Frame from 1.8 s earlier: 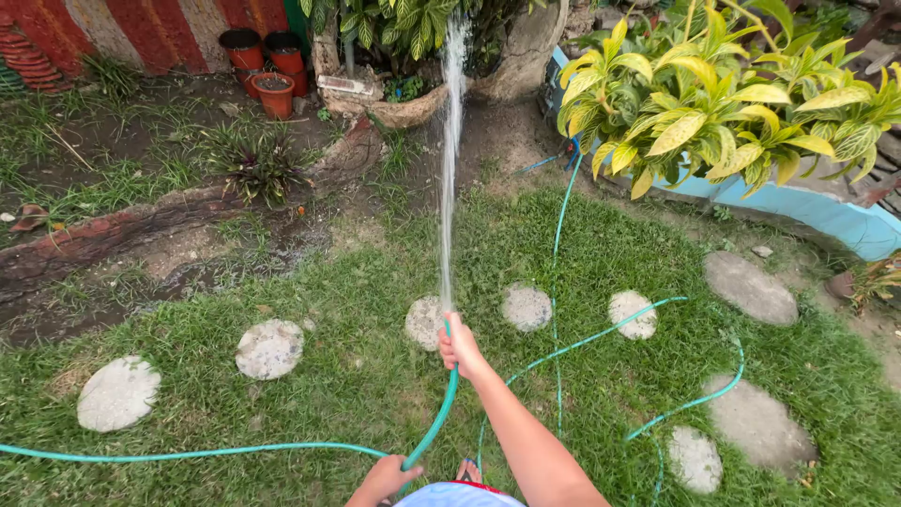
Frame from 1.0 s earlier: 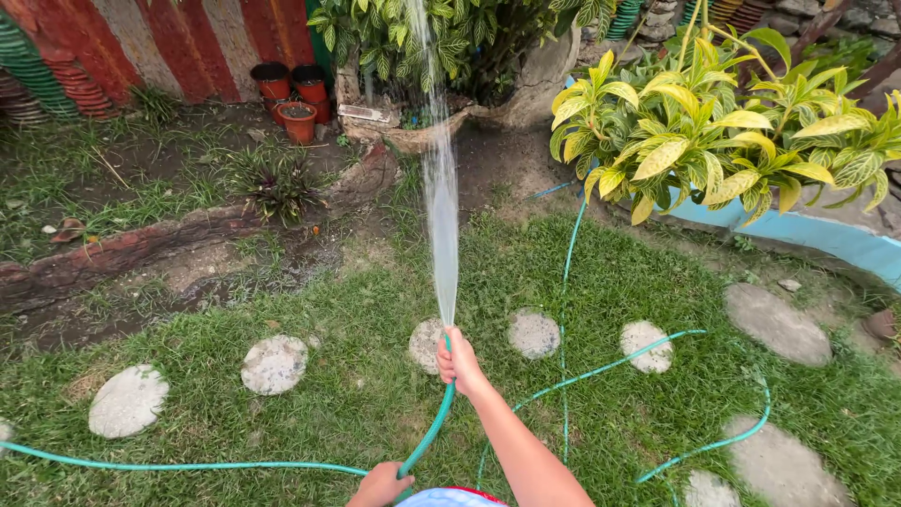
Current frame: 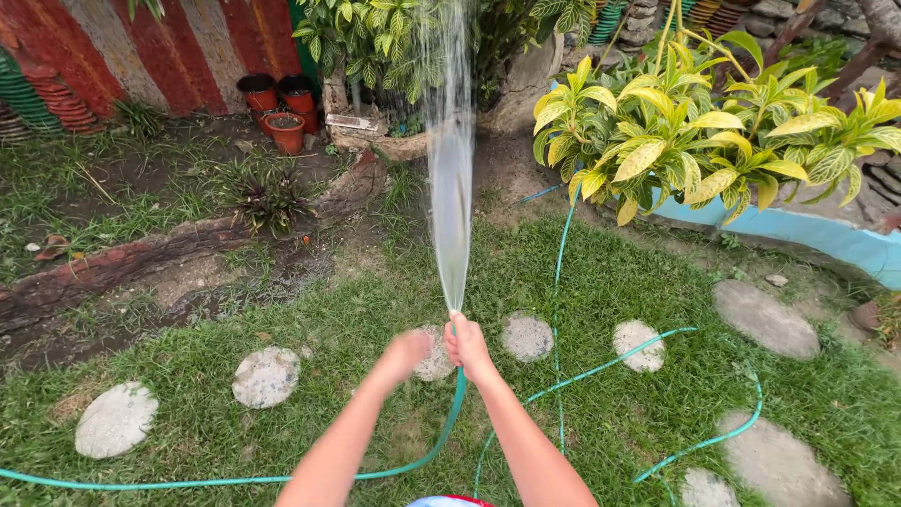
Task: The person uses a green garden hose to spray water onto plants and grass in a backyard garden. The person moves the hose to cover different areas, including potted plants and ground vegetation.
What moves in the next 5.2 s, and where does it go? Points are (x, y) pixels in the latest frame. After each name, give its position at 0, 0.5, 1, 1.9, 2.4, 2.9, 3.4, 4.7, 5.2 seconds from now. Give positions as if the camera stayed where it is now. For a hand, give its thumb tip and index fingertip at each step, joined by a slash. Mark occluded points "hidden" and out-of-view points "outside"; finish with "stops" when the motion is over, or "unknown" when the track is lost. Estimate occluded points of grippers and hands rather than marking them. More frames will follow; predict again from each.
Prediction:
green garden hose: (459, 392) (460, 382) (470, 377) (479, 362) (480, 334) (478, 318) (472, 305) (449, 332) (469, 335)
left hand: (422, 342)/(423, 360) (448, 183)/(447, 172) (409, 197)/(395, 172) (323, 340)/(304, 323) (319, 331)/(301, 313) (325, 329)/(307, 306) (366, 317)/(352, 294) (441, 357)/(450, 363) (459, 354)/(464, 359)
right hand: (453, 309)/(456, 338) (455, 301)/(457, 334) (467, 295)/(464, 325) (492, 280)/(487, 306) (506, 257)/(499, 286) (498, 238)/(494, 267) (489, 228)/(486, 258) (455, 257)/(452, 288) (491, 267)/(484, 298)

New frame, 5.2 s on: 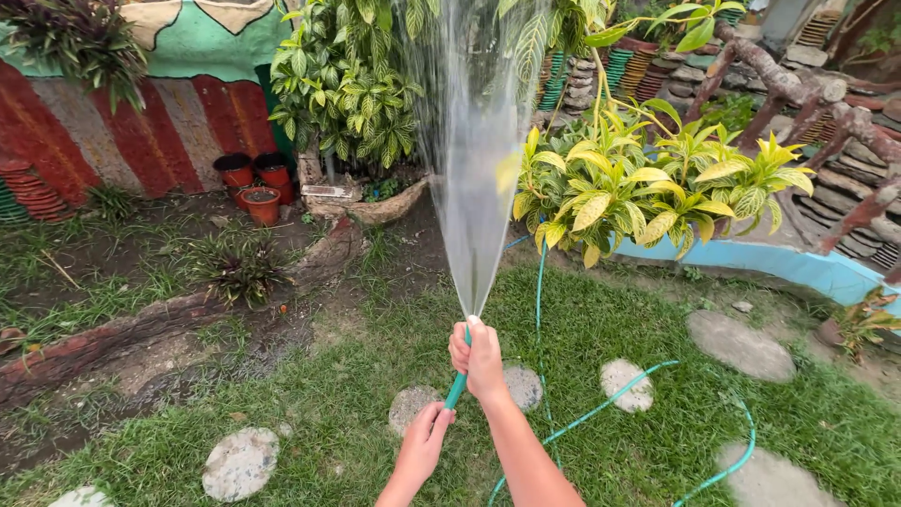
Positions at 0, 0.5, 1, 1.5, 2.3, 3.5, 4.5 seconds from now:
green garden hose: (456, 390) (466, 406) (468, 410) (468, 416) (443, 353) (417, 237) (436, 229)
left hand: (448, 412)/(454, 417) (456, 431)/(461, 436) (459, 436)/(463, 442) (459, 441)/(464, 446) (440, 370)/(446, 366) (408, 223)/(421, 232) (435, 238)/(443, 248)
right hand: (471, 320)/(468, 351) (482, 331)/(478, 363) (484, 333)/(480, 365) (480, 340)/(476, 371) (452, 288)/(452, 317) (428, 180)/(427, 200) (446, 186)/(443, 202)

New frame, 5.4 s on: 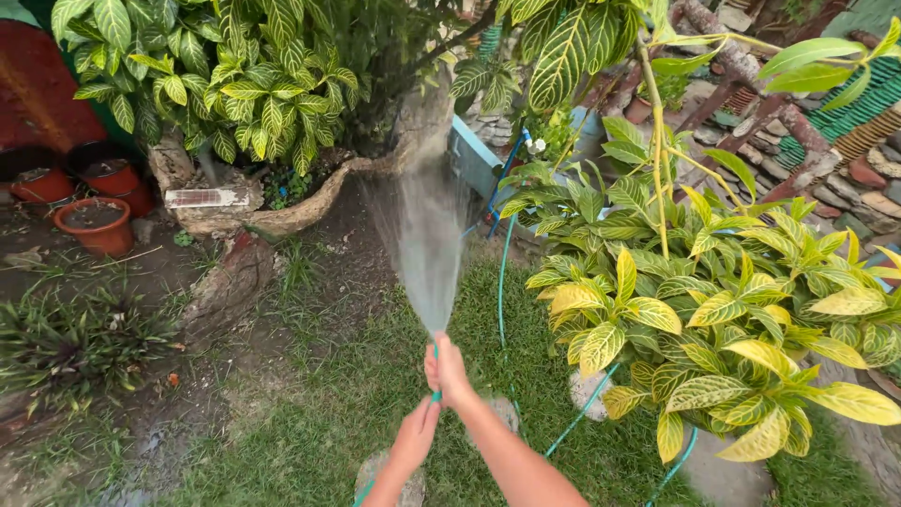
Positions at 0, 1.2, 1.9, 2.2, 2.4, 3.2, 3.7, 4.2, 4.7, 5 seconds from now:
green garden hose: (436, 394) outside outside outside outside outside outside outside outside outside
left hand: (436, 407)/(444, 408) outside outside outside outside outside outside outside outside outside
right hand: (438, 333)/(438, 361) outside outside outside outside outside outside outside outside outside

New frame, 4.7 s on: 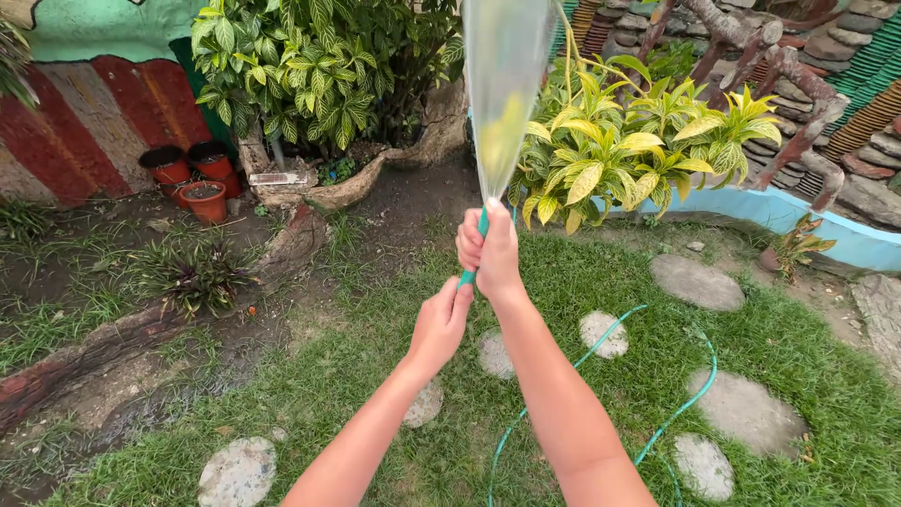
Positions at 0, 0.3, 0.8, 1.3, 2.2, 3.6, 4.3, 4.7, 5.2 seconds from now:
green garden hose: (466, 277) (465, 252) (446, 306) (446, 308) (440, 307) (443, 316) (448, 323) (451, 323) (460, 314)
left hand: (464, 285)/(472, 305) (464, 259)/(468, 279) (444, 316)/(451, 333) (446, 316)/(452, 330) (441, 315)/(447, 327) (447, 323)/(456, 328) (451, 331)/(460, 337) (455, 329)/(463, 335) (463, 321)/(471, 324)
right hand: (493, 193)/(483, 242) (500, 163)/(490, 213) (459, 234)/(454, 271) (459, 242)/(454, 274) (452, 244)/(446, 276) (441, 260)/(441, 290) (449, 266)/(448, 296) (450, 269)/(449, 298) (467, 261)/(464, 290)

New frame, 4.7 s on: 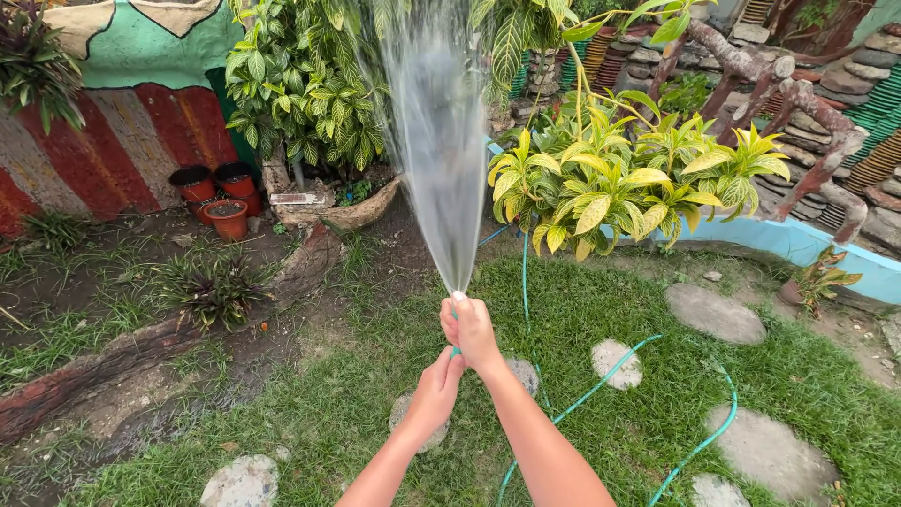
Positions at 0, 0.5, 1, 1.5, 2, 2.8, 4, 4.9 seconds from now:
green garden hose: (456, 351) (466, 342) (464, 356) (463, 384) (466, 372) (464, 373) (439, 402) (452, 396)
left hand: (460, 357)/(468, 364) (468, 349)/(476, 353) (464, 363)/(471, 373) (463, 394)/(468, 408) (465, 378)/(469, 393) (463, 385)/(468, 398) (439, 410)/(451, 424) (450, 408)/(454, 426)
right hand: (457, 297)/(455, 325) (474, 290)/(470, 319) (473, 292)/(468, 324) (474, 321)/(469, 351) (484, 311)/(475, 340) (477, 309)/(471, 340) (427, 338)/(429, 366) (470, 330)/(461, 359)

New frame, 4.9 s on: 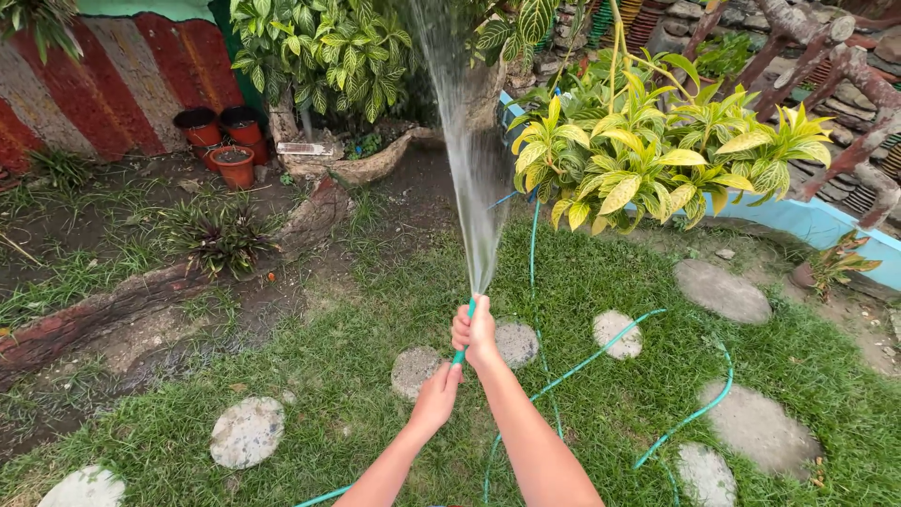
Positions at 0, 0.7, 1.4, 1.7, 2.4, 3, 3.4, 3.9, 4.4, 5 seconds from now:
green garden hose: (459, 356) (456, 367) (458, 380) (459, 383) (458, 396) stops
left hand: (456, 367)/(459, 384) (452, 377)/(454, 395) (455, 389)/(457, 408) (456, 395)/(458, 413) (456, 406)/(459, 418) (457, 408)/(459, 421) stops
right hand: (480, 293)/(470, 320) (481, 305)/(475, 331) (479, 318)/(476, 342) (478, 320)/(473, 346) (477, 333)/(472, 358) (480, 335)/(474, 358) (480, 337)/(475, 359) (484, 338)/(476, 361) (485, 340)/(477, 362) (474, 339)/(467, 365)

